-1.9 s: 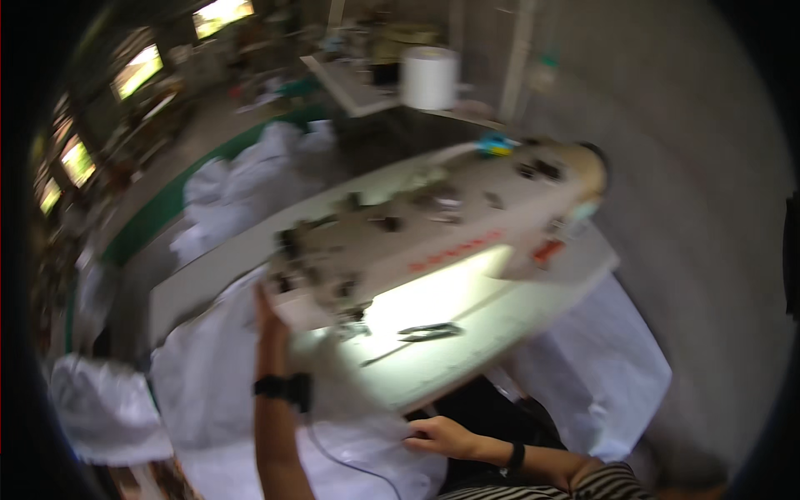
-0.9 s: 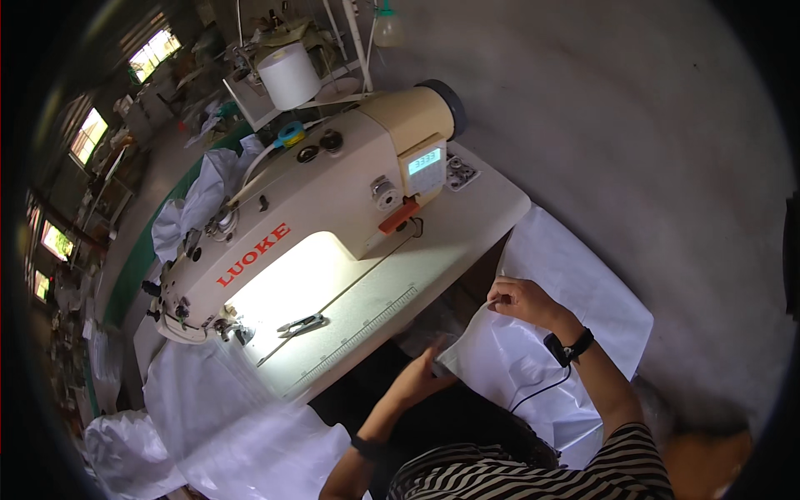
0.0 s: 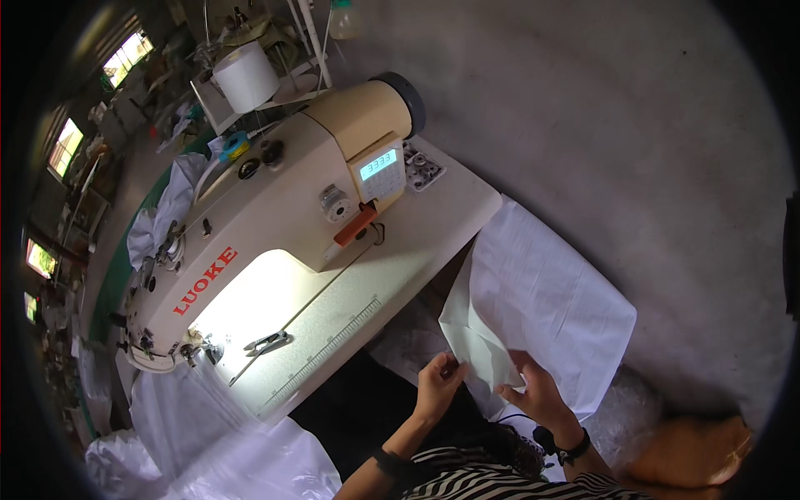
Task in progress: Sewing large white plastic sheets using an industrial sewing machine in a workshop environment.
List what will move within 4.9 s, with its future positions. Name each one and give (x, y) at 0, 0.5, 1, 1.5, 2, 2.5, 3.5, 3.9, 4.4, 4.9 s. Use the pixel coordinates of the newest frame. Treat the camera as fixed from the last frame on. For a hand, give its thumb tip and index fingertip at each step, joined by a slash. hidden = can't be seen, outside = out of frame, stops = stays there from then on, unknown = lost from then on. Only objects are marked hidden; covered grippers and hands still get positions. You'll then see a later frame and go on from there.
white woven plastic sheet: (540, 306) (546, 309) (543, 313) (544, 311) (562, 313) (556, 322) (521, 261) (498, 319) (446, 341) (208, 495)
white woven plastic sheet: hidden hidden hidden hidden hidden hidden (622, 315) (604, 343) (581, 314) (591, 295)
left hand: (465, 368)/(460, 364) (443, 377)/(430, 357) (457, 379)/(456, 373) (450, 378)/(446, 358) (480, 384)/(481, 360) (421, 363)/(429, 351) (495, 336)/(493, 322) (414, 374)/(422, 359) (485, 386)/(484, 365) (439, 391)/(431, 363)
right hand: (502, 386)/(507, 353) (489, 376)/(501, 371) (489, 385)/(487, 374) (492, 378)/(496, 363) (483, 392)/(487, 376) (670, 343)/(682, 335) (606, 304)/(597, 286) (573, 318)/(591, 299) (627, 294)/(628, 286) (694, 276)/(698, 263)

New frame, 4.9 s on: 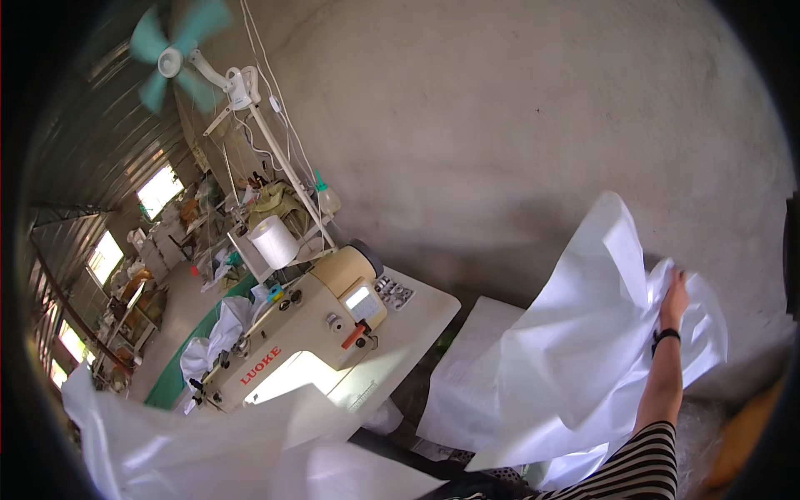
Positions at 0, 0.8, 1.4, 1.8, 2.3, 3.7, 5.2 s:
white woven plastic sheet: (238, 456) outside hidden outside outside outside outside
large glossy white plastic sheet: (237, 465) (237, 465) (237, 465) (237, 465) (237, 465) hidden outside
white woven plastic sheet: (594, 350) (530, 376) (501, 386) stops
left hand: (428, 445)/(427, 430) outside/(332, 490) outside unknown
right hand: (674, 279)/(674, 265) (473, 439)/(476, 430) outside (271, 481)/(256, 473) (287, 490)/(267, 484) outside/(332, 492) (328, 490)/(340, 492)

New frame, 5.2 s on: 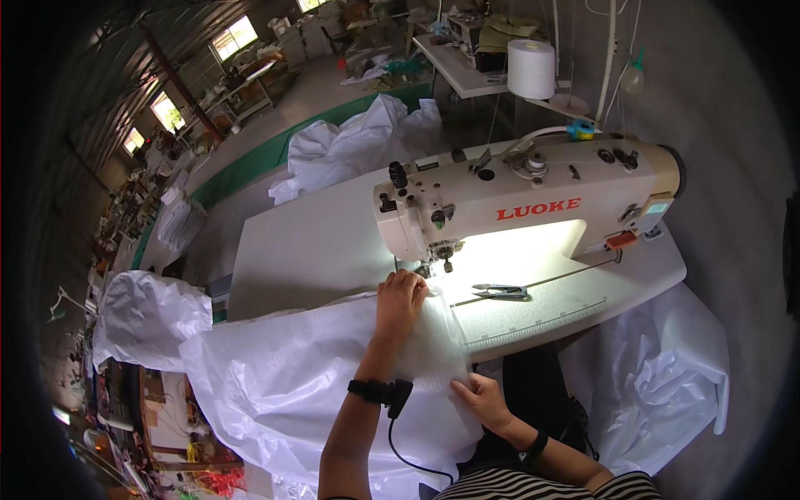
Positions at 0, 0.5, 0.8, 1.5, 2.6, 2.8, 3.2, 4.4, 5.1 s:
large glossy white plastic sheet: (288, 485) (284, 482) (285, 485) (276, 487) (290, 486) (292, 486) (296, 489) hidden outside
metal thread snips: (501, 292) (501, 292) (501, 292) (501, 292) (501, 292) (501, 292) (501, 292) (463, 270) (501, 293)
left hand: (425, 290)/(420, 285) (426, 281)/(422, 277) (438, 295)/(444, 286) (431, 297)/(434, 290) (443, 313)/(433, 283) (440, 304)/(429, 279) (440, 308)/(432, 285) unknown
right hand: (452, 385)/(457, 389) (454, 384)/(464, 391) (460, 388)/(466, 362) (461, 388)/(457, 363) (456, 367)/(453, 340) (456, 359)/(452, 333) (452, 352)/(450, 329) (457, 269)/(464, 276) (492, 395)/(494, 388)

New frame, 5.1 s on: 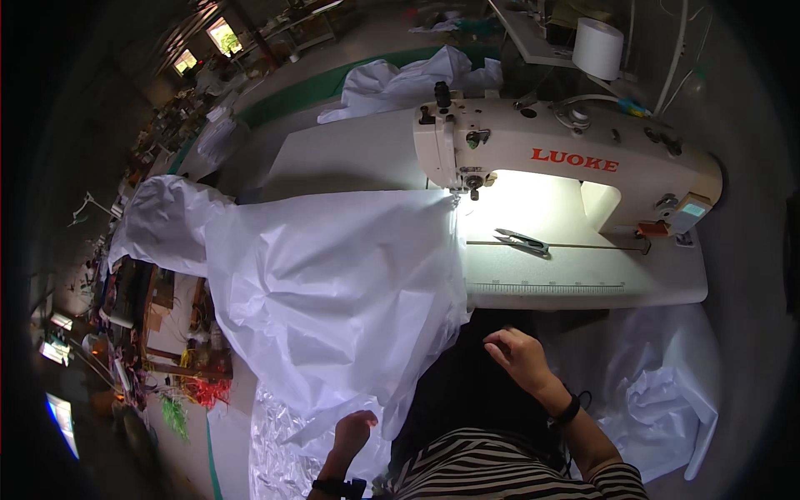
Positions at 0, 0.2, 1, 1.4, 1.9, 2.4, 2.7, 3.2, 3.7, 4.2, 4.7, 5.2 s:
white woven plastic sheet: (338, 294) (338, 294) (334, 314) (332, 325) (334, 317) (341, 335) (330, 350) (329, 314) (330, 283) (331, 254) (338, 224) (350, 228)
large glossy white plastic sheet: (285, 450) (285, 450) (285, 450) (284, 462) (290, 454) (285, 447) (287, 451) (282, 421) (282, 395) (288, 378) (324, 366) (339, 387)
left hand: (372, 419)/(377, 410) (410, 412)/(389, 388) (375, 427)/(376, 419) (374, 437)/(374, 427) (381, 428)/(381, 426) (395, 444)/(400, 437) (415, 444)/(419, 436) (438, 443)/(437, 440) (427, 417)/(426, 414) (437, 322)/(438, 321) (369, 245)/(359, 221) (343, 295)/(329, 268)
right hand: (488, 349)/(492, 343) (469, 348)/(475, 335) (417, 455)/(423, 442) (407, 447)/(408, 440) (430, 404)/(441, 397) (444, 481)/(443, 475) outside (434, 344)/(444, 316) (460, 297)/(461, 268) (456, 275)/(459, 250) (460, 259)/(460, 232) (455, 347)/(465, 335)

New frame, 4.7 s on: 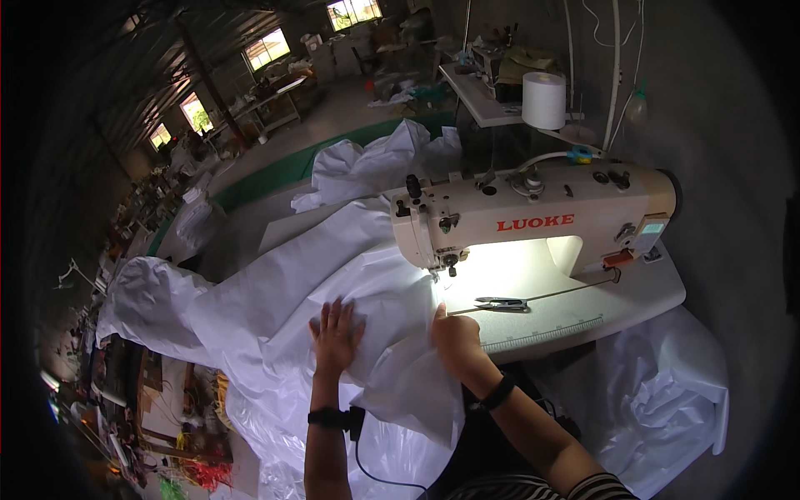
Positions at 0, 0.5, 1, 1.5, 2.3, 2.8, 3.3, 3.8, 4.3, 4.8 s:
white woven plastic sheet: (328, 310) (341, 314) (339, 313) (344, 342) (339, 332) (335, 342) (334, 356) (336, 364) (335, 365) (337, 379)
large glossy white plastic sheet: (331, 444) (350, 460) (348, 453) outside (319, 498) (305, 495) outside outside stops
left hand: (359, 327)/(347, 305) (342, 376)/(326, 352) (305, 318)/(294, 296) (319, 388)/(330, 365) (432, 431)/(408, 408) (383, 467)/(376, 464) (377, 474)/(372, 472) (403, 495)/(401, 486) (380, 488)/(376, 481) outside/(428, 499)
right hand: (446, 328)/(443, 304) (456, 407)/(463, 395) (475, 427)/(456, 435) outside/(398, 493) (445, 435)/(446, 421) (432, 473)/(429, 464) (428, 485)/(432, 477) outside (433, 485)/(455, 479) outside

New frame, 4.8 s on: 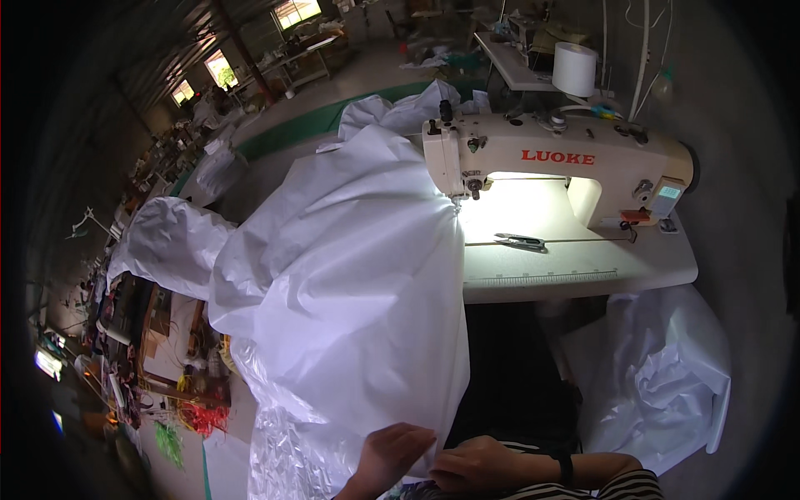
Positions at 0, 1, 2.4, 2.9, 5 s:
white woven plastic sheet: (350, 294) (350, 268) (355, 246) (354, 233) (343, 216)
large glossy white plastic sheet: (290, 447) (271, 398) (349, 399) (354, 381) (322, 352)
left hand: (427, 443)/(426, 437) (452, 438)/(455, 433) (340, 364)/(343, 360) (339, 292)/(339, 289) (445, 360)/(425, 327)
right hand: (440, 476)/(444, 471) (463, 285)/(465, 258) (463, 329)/(461, 299) (461, 255)/(462, 237) (457, 306)/(455, 288)

